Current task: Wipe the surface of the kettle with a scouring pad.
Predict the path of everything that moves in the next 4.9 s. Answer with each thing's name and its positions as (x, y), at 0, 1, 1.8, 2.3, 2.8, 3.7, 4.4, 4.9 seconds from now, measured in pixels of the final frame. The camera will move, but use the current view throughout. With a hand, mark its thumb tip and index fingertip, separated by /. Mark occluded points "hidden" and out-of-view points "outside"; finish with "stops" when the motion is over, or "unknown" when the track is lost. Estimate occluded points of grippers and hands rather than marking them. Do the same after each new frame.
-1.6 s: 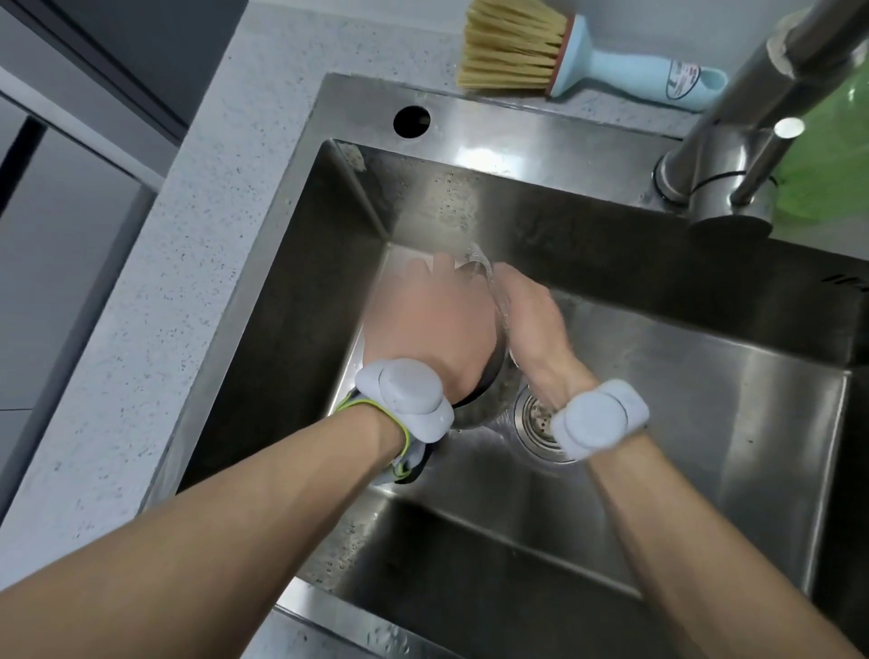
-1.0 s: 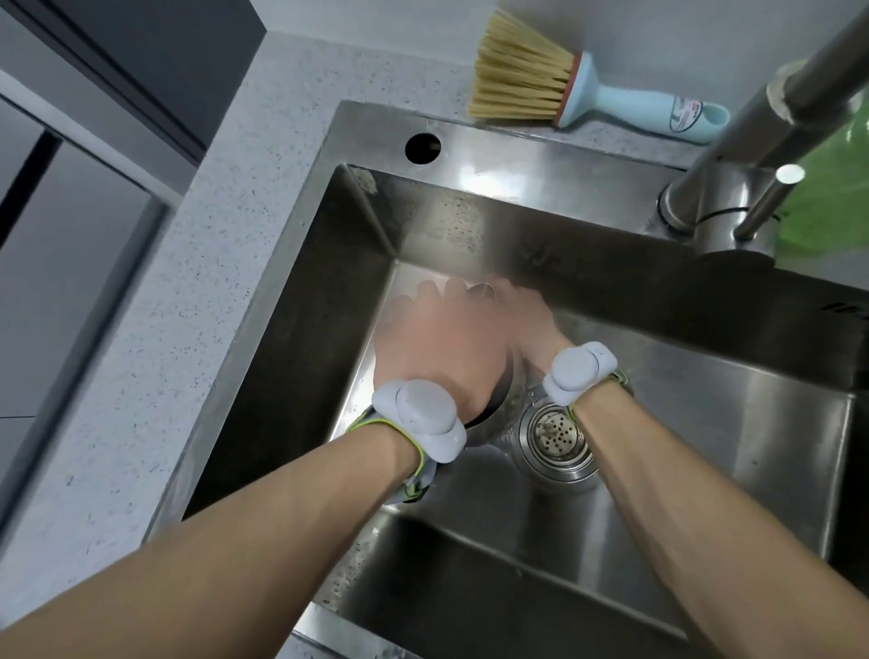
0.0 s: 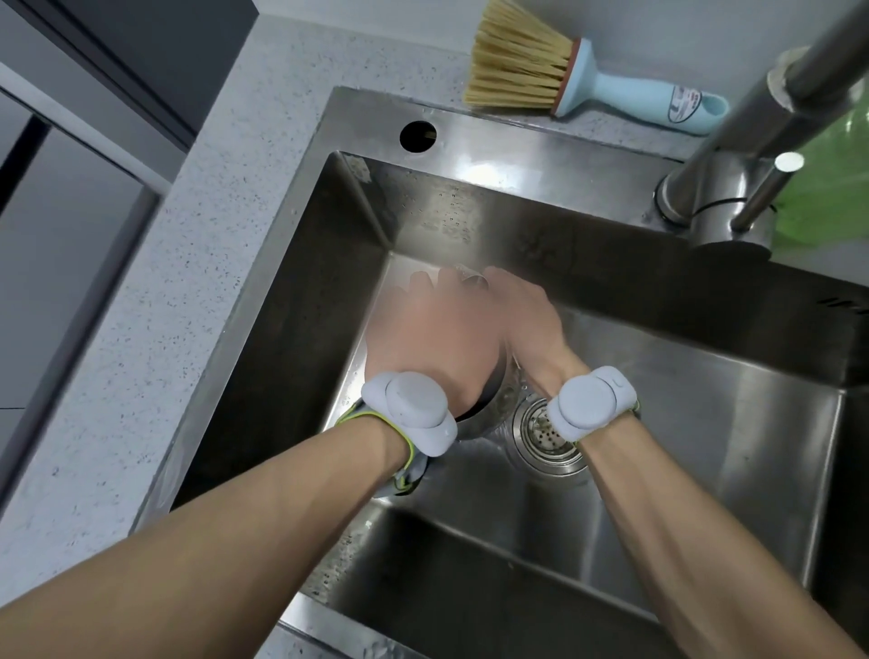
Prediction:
left hand: (477, 290)/(452, 306) (478, 294)/(452, 253) (467, 292)/(441, 260) (466, 291)/(440, 258) (468, 292)/(443, 258) (470, 290)/(446, 254) (471, 289)/(449, 242) (469, 290)/(445, 246)
right hand: (485, 276)/(472, 303) (469, 221)/(452, 281) (455, 232)/(438, 290) (450, 236)/(438, 292) (451, 234)/(444, 288) (447, 246)/(443, 295) (463, 230)/(468, 281) (453, 237)/(453, 287)

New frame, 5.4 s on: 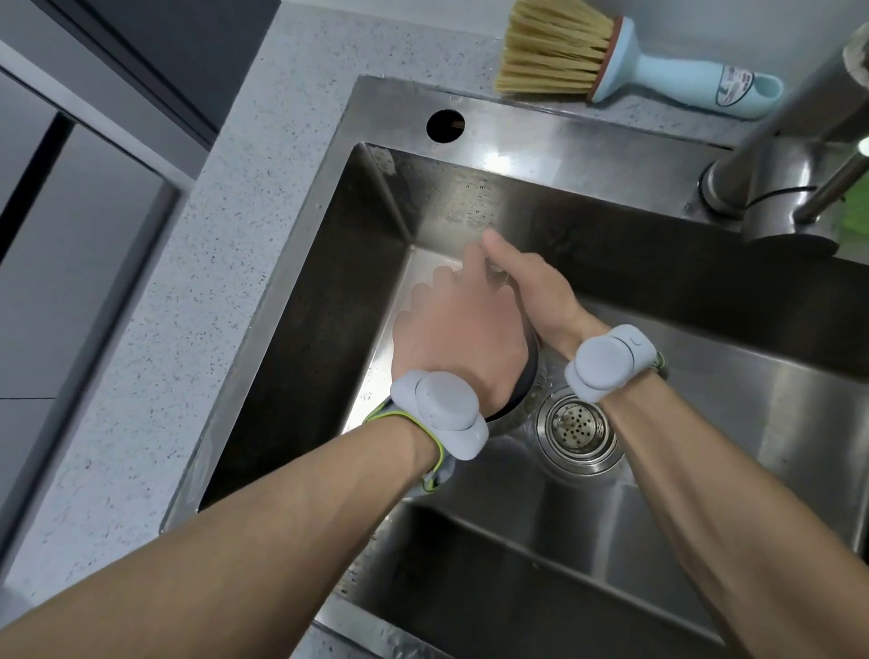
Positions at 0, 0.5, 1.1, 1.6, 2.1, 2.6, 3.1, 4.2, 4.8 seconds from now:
green and silver scouring pad: hidden hidden (500, 264) (522, 298) (542, 329) (543, 331) (540, 330) (544, 338) (533, 348)
left hand: (500, 284)/(470, 241) (499, 284)/(472, 245) (501, 284)/(473, 244) (501, 284)/(472, 256) (502, 285)/(477, 262) (502, 285)/(477, 272) (499, 283)/(478, 292) stops
right hand: (475, 237)/(463, 288) (475, 243)/(469, 296) (493, 219)/(497, 283) (537, 314)/(508, 327) (546, 285)/(509, 304) (547, 310)/(516, 323) (539, 307)/(510, 317) (551, 346)/(545, 320) (561, 351)/(547, 316)

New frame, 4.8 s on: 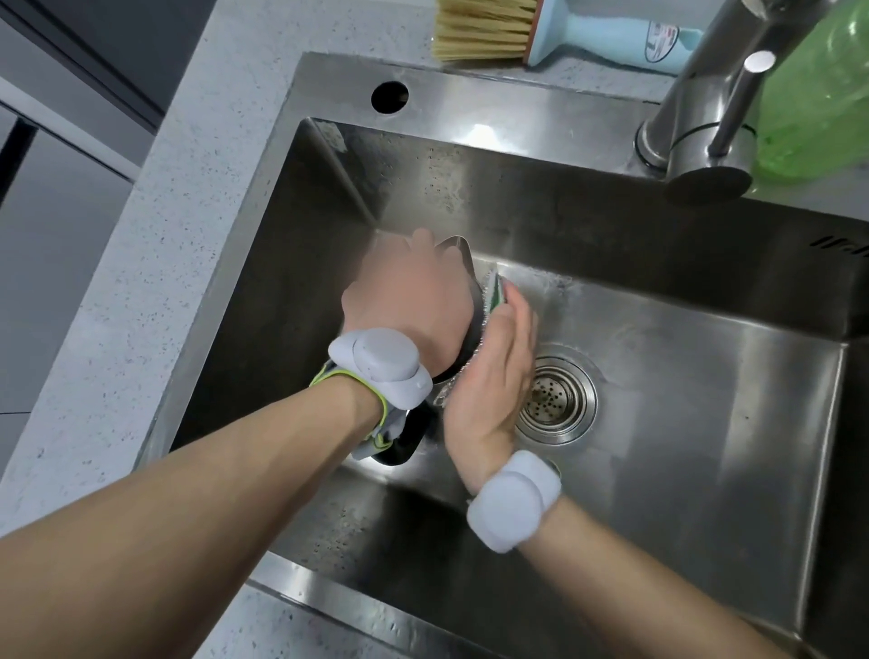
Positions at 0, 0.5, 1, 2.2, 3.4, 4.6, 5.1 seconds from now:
green and silver scouring pad: (486, 312) (452, 404) (469, 399) (503, 320) (493, 303) (502, 311) (506, 312)
left hand: (445, 244)/(430, 265) (445, 246)/(428, 271) (448, 246)/(428, 268) (446, 244)/(430, 271) (446, 246)/(428, 271) (449, 245)/(425, 218) (480, 259)/(469, 203)
right hand: (511, 312)/(499, 282) (495, 367)/(470, 372) (472, 370)/(419, 369) (519, 301)/(487, 311) (488, 250)/(481, 280) (460, 255)/(456, 261) (467, 253)/(451, 280)

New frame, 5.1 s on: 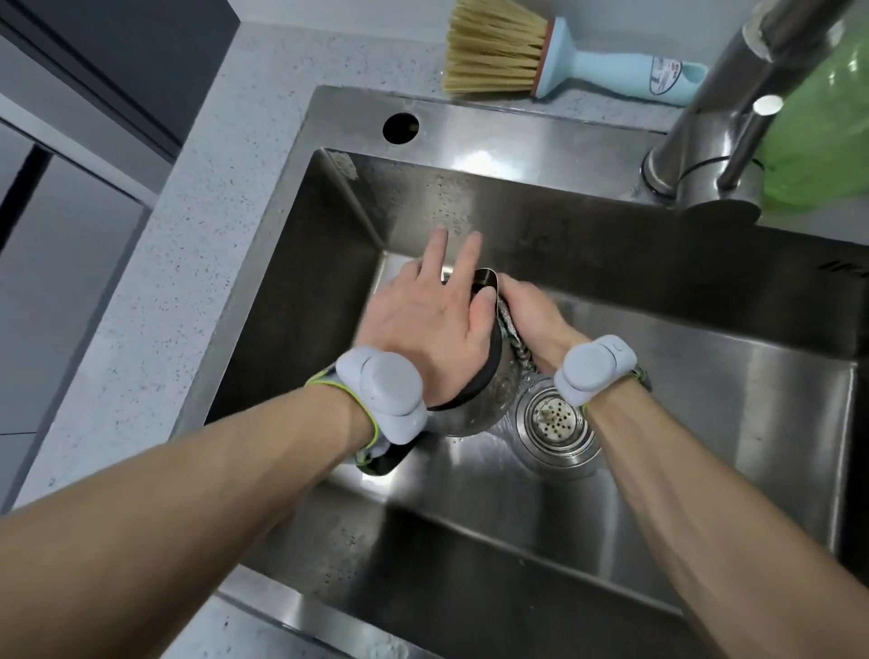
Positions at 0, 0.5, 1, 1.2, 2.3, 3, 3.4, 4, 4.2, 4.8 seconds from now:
steel kettle with black lid: (445, 359) (477, 397) (447, 369) (433, 373) stops
green and silver scouring pad: (513, 334) (538, 365) (507, 354) (487, 348) (487, 334) (498, 362) (501, 364) (491, 339) (501, 374) (489, 328)
left hand: (488, 285)/(476, 230) (504, 355)/(491, 289) (491, 301)/(466, 253) (458, 286)/(408, 257) (450, 265)/(400, 261) stops
right hand: (474, 276)/(459, 304) (513, 322)/(491, 338) (491, 294)/(461, 300) (468, 288)/(450, 299) (443, 289)/(451, 324) (439, 294)/(433, 330) (440, 301)/(443, 336) (453, 286)/(442, 312) (461, 305)/(460, 327) (458, 277)/(462, 315)

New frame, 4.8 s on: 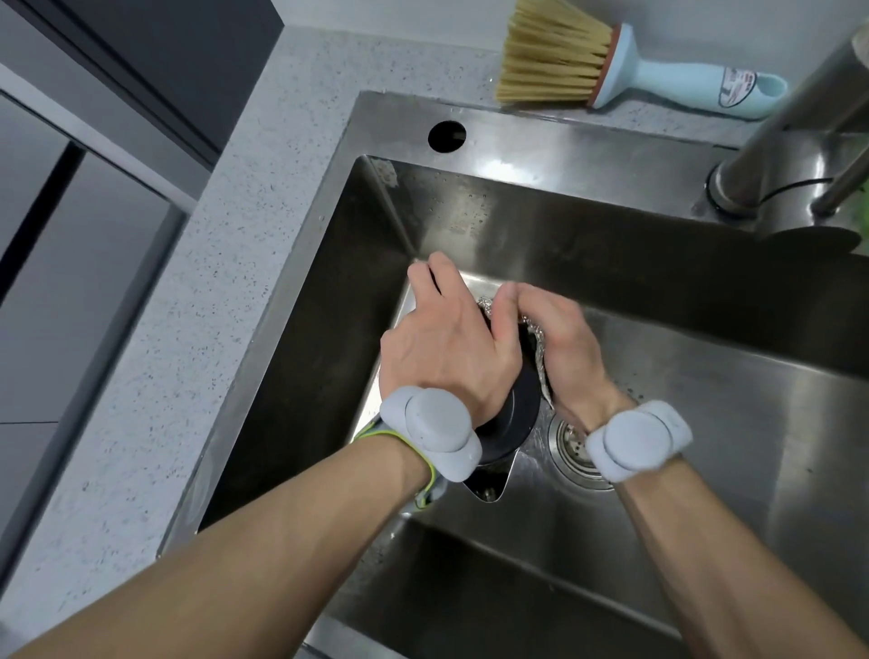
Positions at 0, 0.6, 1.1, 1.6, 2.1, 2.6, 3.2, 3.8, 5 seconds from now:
steel kettle with black lid: (475, 394) (477, 394) (476, 394) (475, 395) (476, 395) (476, 393) (479, 395) (510, 512) hidden
green and silver scouring pad: (536, 348) (545, 388) (531, 322) (539, 374) (535, 358) (535, 348) (526, 350) (566, 422) hidden
left hand: (499, 280)/(443, 273) (507, 279)/(445, 273) (505, 280)/(442, 269) (498, 282)/(443, 275) (496, 283)/(443, 274) (497, 281)/(443, 272) (481, 289)/(429, 294) (454, 361)/(431, 377) unknown
right hand: (505, 293)/(507, 332) (486, 311)/(478, 347) (504, 279)/(496, 310) (470, 308)/(468, 340) (494, 296)/(487, 340) (498, 294)/(492, 335) (520, 323)/(492, 350) (574, 359)/(548, 405) unknown

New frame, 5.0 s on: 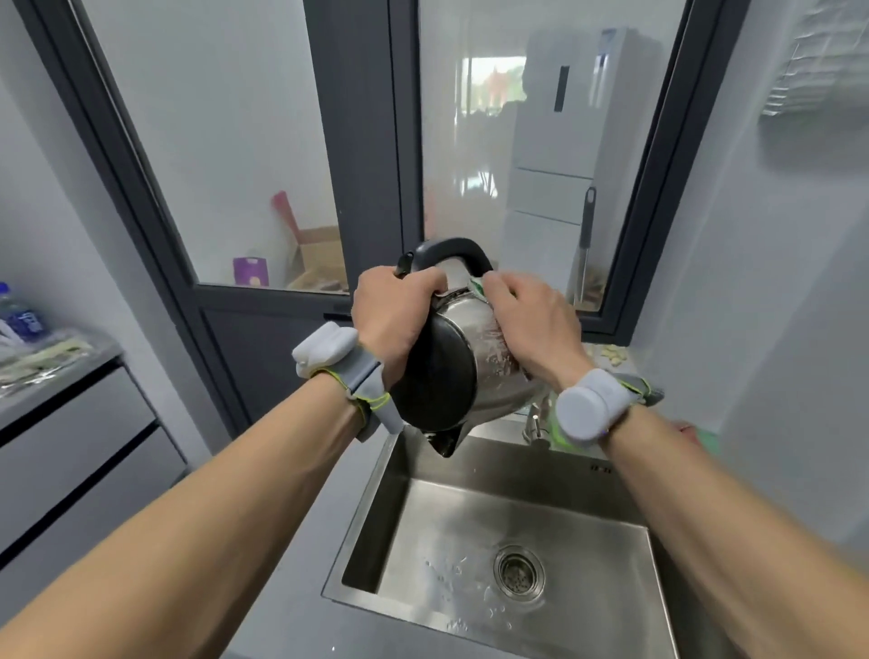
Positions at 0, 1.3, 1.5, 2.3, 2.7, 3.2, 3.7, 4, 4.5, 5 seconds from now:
steel kettle with black lid: (464, 356) (574, 343) (575, 340) (605, 335) (587, 349) (534, 358) (486, 350) (480, 348) (486, 341) (522, 316)
green and silver scouring pad: (489, 302) (583, 308) (598, 303) (623, 308) (589, 318) (544, 321) (507, 319) (495, 316) (495, 308) (571, 294)
left hand: (448, 283)/(438, 293) (569, 288)/(556, 297) (567, 286)/(545, 292) (596, 276)/(573, 285) (593, 289)/(573, 301) (530, 301)/(518, 315) (484, 287)/(470, 310) (478, 283)/(463, 311) (476, 276)/(474, 297) (498, 272)/(495, 275)
right hand: (490, 273)/(496, 313) (594, 293)/(572, 294) (616, 287)/(593, 286) (643, 293)/(614, 288) (606, 302)/(579, 299) (549, 303)/(536, 307) (512, 301)/(506, 318) (499, 298)/(491, 303) (498, 294)/(492, 290) (584, 282)/(573, 274)

